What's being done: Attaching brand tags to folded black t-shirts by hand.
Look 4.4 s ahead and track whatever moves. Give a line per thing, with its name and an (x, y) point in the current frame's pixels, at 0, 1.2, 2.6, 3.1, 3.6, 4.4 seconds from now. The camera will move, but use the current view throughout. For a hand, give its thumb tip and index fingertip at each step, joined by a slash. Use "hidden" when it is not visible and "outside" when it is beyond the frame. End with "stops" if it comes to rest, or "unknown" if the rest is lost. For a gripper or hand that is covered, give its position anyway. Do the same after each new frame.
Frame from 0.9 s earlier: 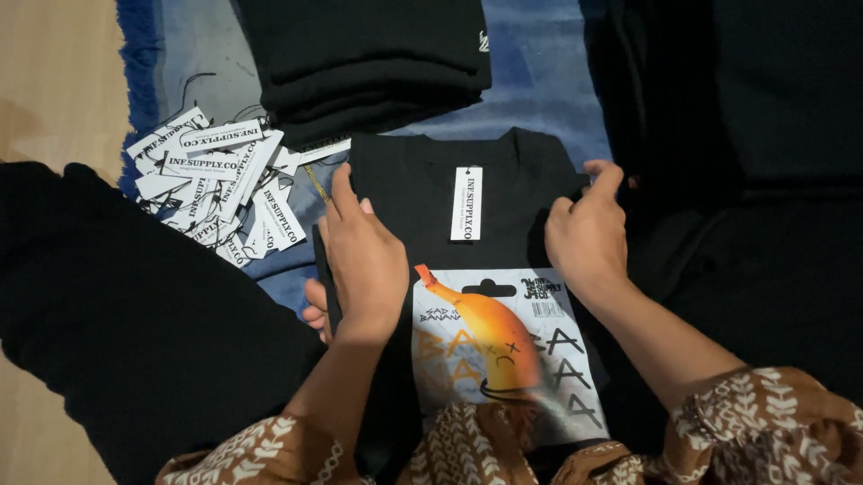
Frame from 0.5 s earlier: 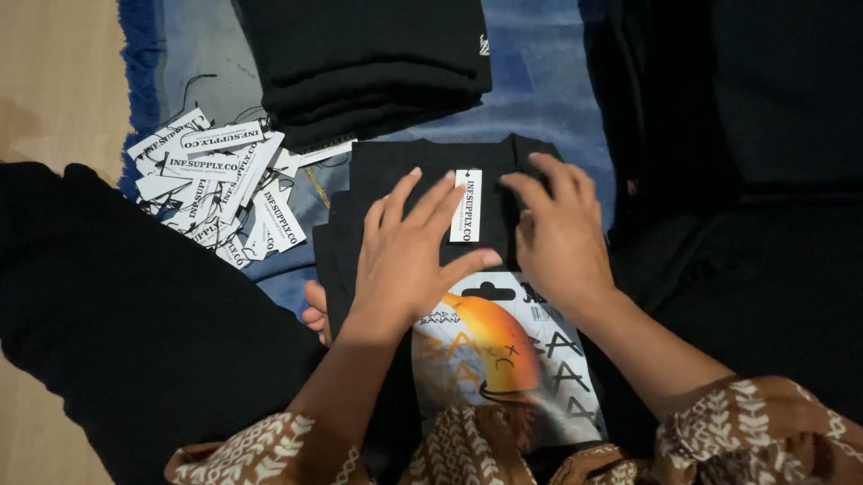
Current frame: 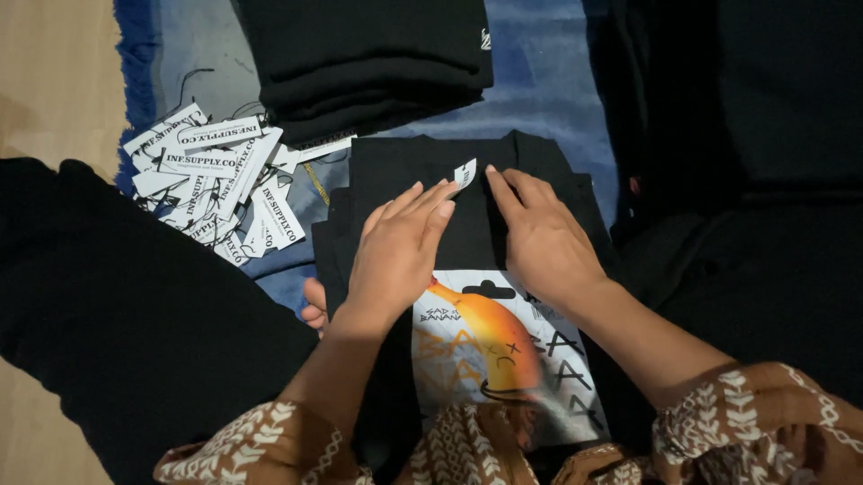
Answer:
white brand tag: (462, 178) (467, 194) (471, 198) (471, 198) (471, 198) (468, 178)
left hand: (449, 205)/(452, 186) (473, 223)/(466, 189) (411, 203)/(374, 183) (437, 207)/(403, 187) (487, 235)/(467, 183) (463, 195)/(467, 181)
right hand: (526, 232)/(490, 176) (519, 227)/(485, 187) (538, 221)/(550, 173) (526, 238)/(515, 182) (522, 231)/(491, 181) (525, 240)/(482, 186)

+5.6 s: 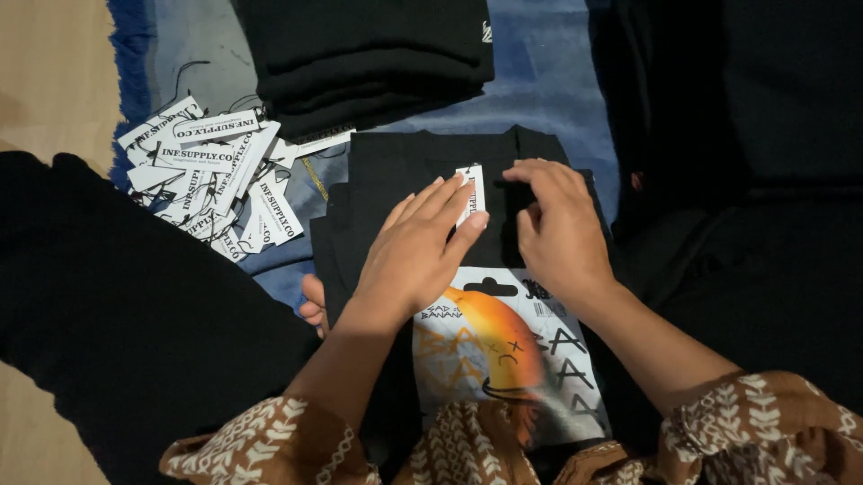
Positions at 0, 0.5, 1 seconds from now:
left hand: (485, 215)/(467, 189) (406, 196)/(392, 168) (379, 196)/(347, 175)
right hand: (529, 212)/(507, 176) (543, 201)/(553, 173) (553, 198)/(579, 172)

